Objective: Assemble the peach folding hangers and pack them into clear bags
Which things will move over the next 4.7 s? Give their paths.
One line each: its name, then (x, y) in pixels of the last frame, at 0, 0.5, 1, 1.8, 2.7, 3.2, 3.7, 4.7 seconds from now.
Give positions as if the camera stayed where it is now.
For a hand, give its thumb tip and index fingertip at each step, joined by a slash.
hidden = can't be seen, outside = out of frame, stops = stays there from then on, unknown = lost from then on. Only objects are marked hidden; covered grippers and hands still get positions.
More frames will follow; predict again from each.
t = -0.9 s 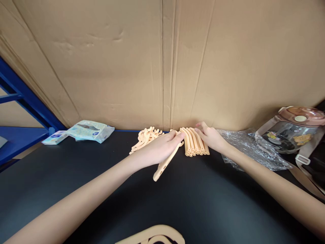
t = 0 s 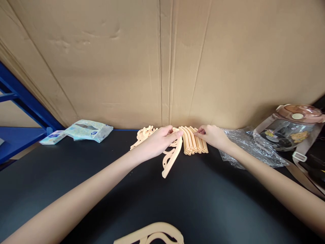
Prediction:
partly assembled peach folding hanger: (173, 156) (170, 155) (175, 182) (176, 162) (175, 163) (175, 162) (175, 162) (173, 163)
curved peach hanger arm: (201, 139) (207, 133) (214, 159) (188, 121) (199, 128) (202, 137) (202, 138) (199, 123)
left hand: (184, 132)/(172, 140) (181, 125)/(170, 141) (202, 154)/(186, 170) (183, 127)/(179, 140) (186, 132)/(179, 141) (185, 131)/(180, 140) (185, 131)/(181, 141) (193, 139)/(175, 149)
right hand: (197, 133)/(198, 135) (204, 127)/(205, 133) (203, 156)/(204, 161) (200, 130)/(204, 135) (200, 135)/(199, 127) (198, 136)/(196, 131) (198, 134)/(196, 129) (200, 127)/(199, 123)

